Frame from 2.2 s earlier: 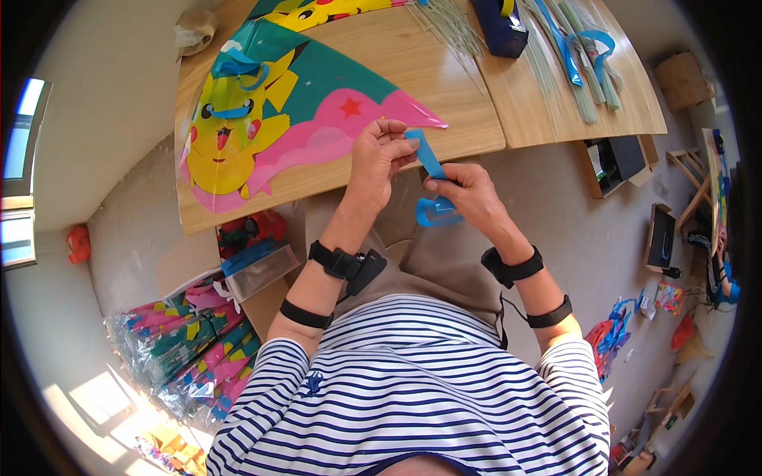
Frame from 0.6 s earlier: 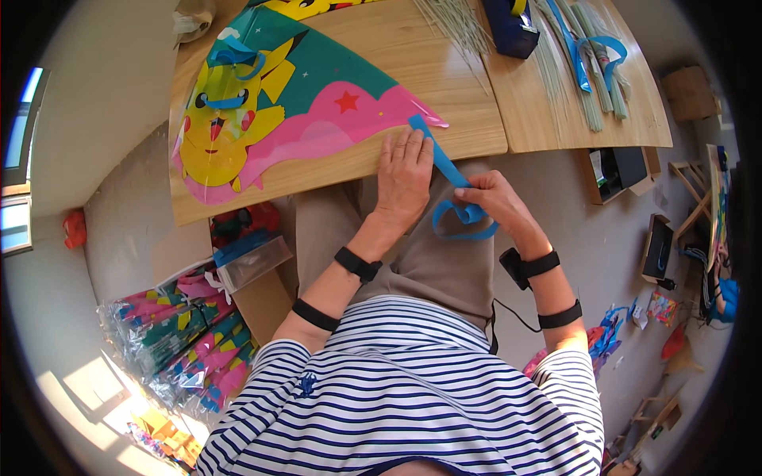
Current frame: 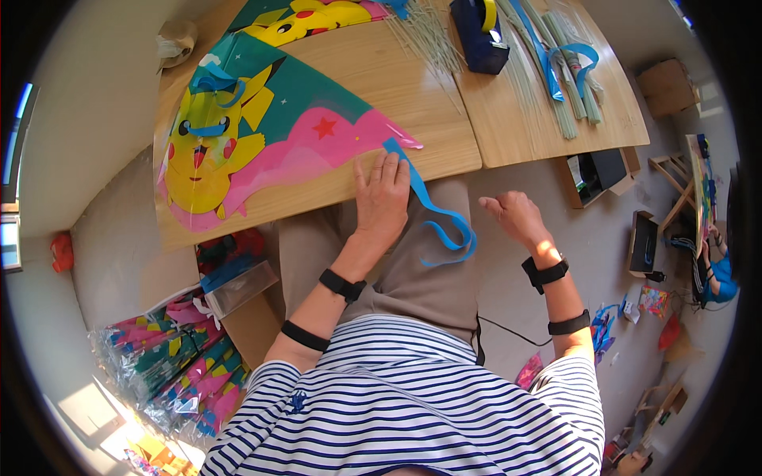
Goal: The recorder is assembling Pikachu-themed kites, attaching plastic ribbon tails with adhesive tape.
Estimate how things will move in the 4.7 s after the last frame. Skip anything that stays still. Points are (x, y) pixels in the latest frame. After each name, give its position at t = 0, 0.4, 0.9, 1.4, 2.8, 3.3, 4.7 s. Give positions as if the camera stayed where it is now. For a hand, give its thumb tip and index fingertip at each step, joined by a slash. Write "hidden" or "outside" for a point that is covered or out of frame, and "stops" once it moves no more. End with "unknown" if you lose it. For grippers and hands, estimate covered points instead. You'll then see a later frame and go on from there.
right hand: (484, 195)/(496, 202) (504, 43)/(508, 46) (503, 41)/(504, 46) (512, 67)/(501, 73) (464, 63)/(463, 65) (389, 122)/(392, 125) (386, 132)/(383, 135)

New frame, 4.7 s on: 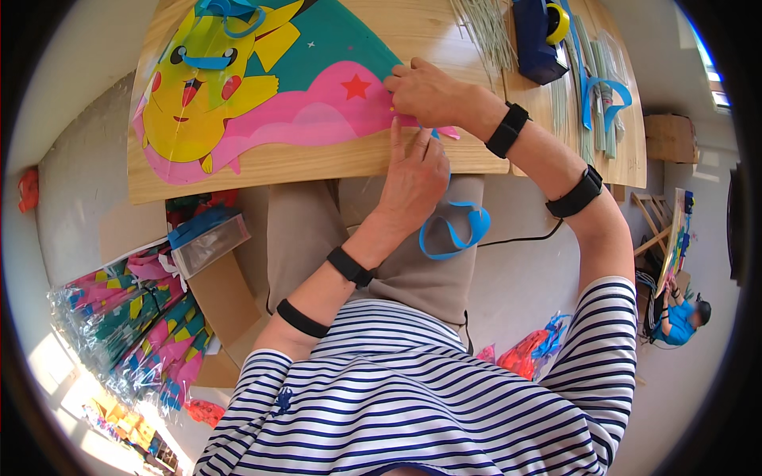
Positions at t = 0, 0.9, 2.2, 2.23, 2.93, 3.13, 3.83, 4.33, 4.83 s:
Pikachu kite: (217, 77) (217, 77) (242, 71) (256, 69) (393, 58) (393, 53) (385, 54) stops
blue plastic ribbon: (458, 214) (460, 215) (473, 183) (476, 180) (508, 137) stops
blue plastic ribbon: (207, 63) (207, 63) (207, 63) (207, 63) (207, 63) (207, 63) (365, 55) (448, 111) (490, 150)
blue plastic ribbon: (229, 11) (229, 11) (229, 11) (229, 11) (229, 11) (229, 11) (229, 11) outside (252, 21)
left hand: (427, 172)/(436, 156) (428, 173)/(436, 157) (286, 139)/(268, 108) (273, 141)/(255, 111) (380, 148)/(370, 111) (303, 148)/(283, 116) (349, 108)/(346, 105) outside (223, 82)/(209, 64)
right hand: (418, 108)/(414, 110) (427, 104)/(439, 97) (485, 85)/(486, 85) (503, 78)/(503, 78) (451, 83)/(461, 73) (404, 50)/(411, 43) (351, 120)/(370, 114) (458, 158)/(464, 163) (563, 206)/(564, 210)

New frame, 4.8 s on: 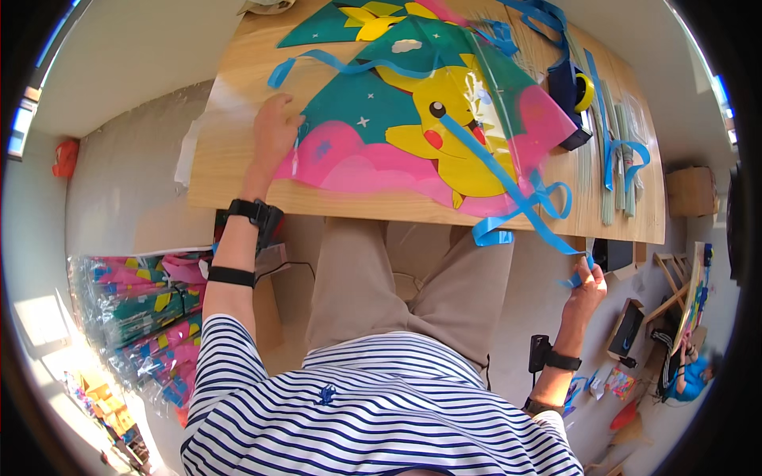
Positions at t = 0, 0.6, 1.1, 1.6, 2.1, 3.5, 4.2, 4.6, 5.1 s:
blue plastic ribbon: (524, 205) (216, 328) (329, 245) (372, 225) (361, 221) (239, 295) (252, 281) (261, 258) (261, 241)
left hand: (299, 117)/(288, 97) (318, 208)/(329, 213) (342, 253)/(343, 244) (317, 226)/(324, 188) (348, 238)/(354, 220) (278, 247)/(297, 230) (294, 257)/(292, 262) (299, 234)/(299, 241) (298, 221)/(297, 228)
right hand: (583, 260)/(584, 263) (379, 241)/(379, 249) (336, 288)/(341, 285) (440, 172)/(465, 148) (446, 159)/(460, 146) (309, 265)/(303, 278) (308, 230)/(307, 225) (321, 209)/(323, 212) (323, 223)/(318, 203)

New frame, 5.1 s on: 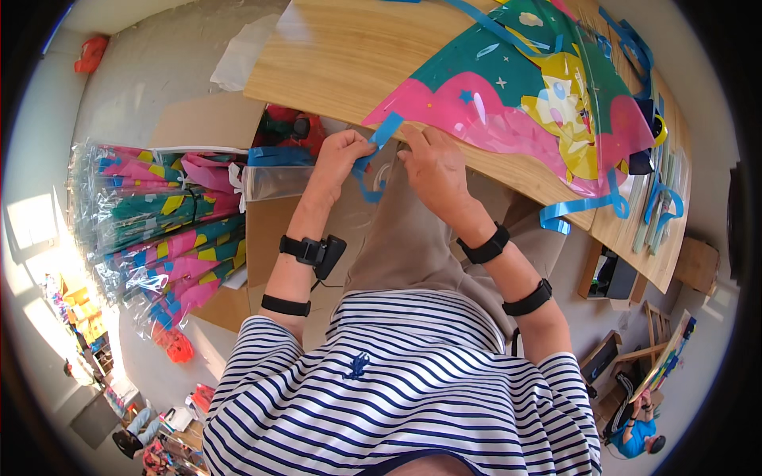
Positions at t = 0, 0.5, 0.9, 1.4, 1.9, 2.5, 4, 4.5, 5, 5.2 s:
blue plastic ribbon: (374, 149) (373, 152) (374, 153) (384, 148) (388, 170) (391, 166) (379, 144) stops
left hand: (373, 144)/(369, 151) (376, 144)/(372, 150) (377, 143)/(373, 149) (369, 146)/(371, 128) (380, 145)/(392, 120) (383, 153)/(394, 124) (367, 160)/(375, 131) stops
right hand: (405, 154)/(407, 131) (396, 156)/(396, 124) (395, 154)/(398, 124) (397, 153)/(399, 124) (399, 153)/(398, 124) (403, 149)/(399, 120) (650, 153)/(646, 157) (646, 151)/(643, 154) (638, 165)/(634, 166) (636, 181)/(628, 180)

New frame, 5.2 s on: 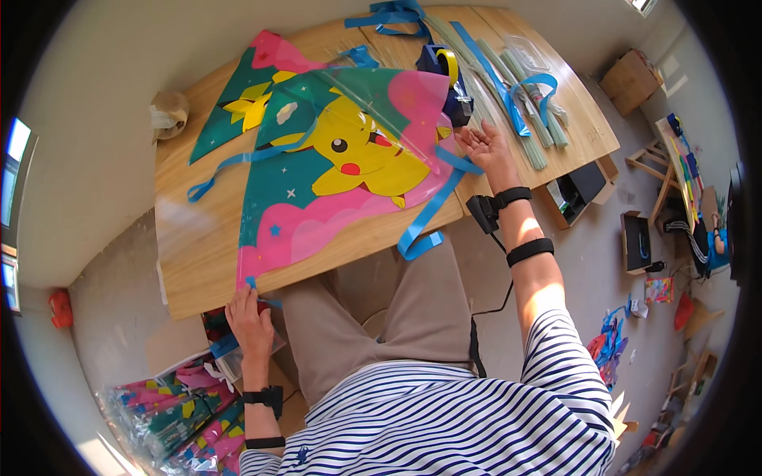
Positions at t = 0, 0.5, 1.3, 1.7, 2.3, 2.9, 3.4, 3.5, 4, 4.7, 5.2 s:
blue plastic ribbon: (267, 299) (266, 300) (259, 277) (262, 279) (261, 278) (262, 276) (261, 276) (261, 275) (262, 277) (260, 282) (263, 295)
blue plastic ribbon: (250, 156) (250, 156) (250, 156) (250, 156) (250, 156) (250, 156) (250, 156) (250, 156) (250, 156) (272, 174) outside
right hand: (481, 119)/(475, 126) (465, 110)/(465, 115) (307, 188)/(312, 187) (259, 266)/(258, 260) (262, 265)/(261, 260) (260, 263)/(261, 260) (257, 267)/(259, 255) (254, 262)/(256, 250) (263, 262)/(263, 255) (285, 210)/(291, 197) outside

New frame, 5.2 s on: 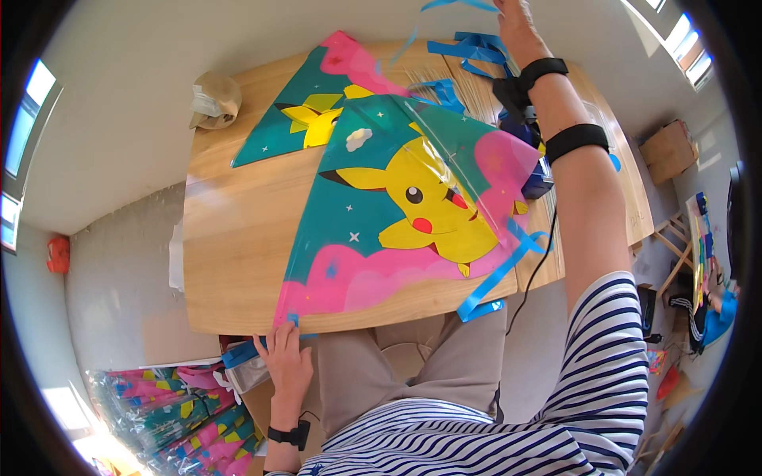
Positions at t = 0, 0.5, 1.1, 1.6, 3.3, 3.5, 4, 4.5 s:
Pikachu kite: (429, 190) (429, 190) (387, 228) (371, 260) (332, 187) (342, 188) (352, 192) (352, 192)
blue plastic ribbon: (298, 328) (293, 325) (229, 326) stops
blue plastic ribbon: (441, 6) (499, 70) (474, 99) stops
bundle of blue ribbon strips: (614, 162) (614, 162) (614, 162) (614, 162) (614, 162) (614, 162) (614, 162) (590, 180)
left hand: (306, 353)/(296, 334) (304, 352)/(295, 334) (299, 316)/(280, 294) (267, 336)/(251, 314) (210, 222)/(200, 218) (220, 219)/(209, 209) (285, 281)/(276, 265) (325, 315)/(319, 301)
right hand: (472, 13)/(473, 7) (499, 90)/(503, 85) (416, 288)/(415, 263) (456, 248)/(460, 236) (445, 146)/(445, 140) (462, 149)/(460, 142) (571, 212)/(577, 204) (576, 205)/(574, 206)

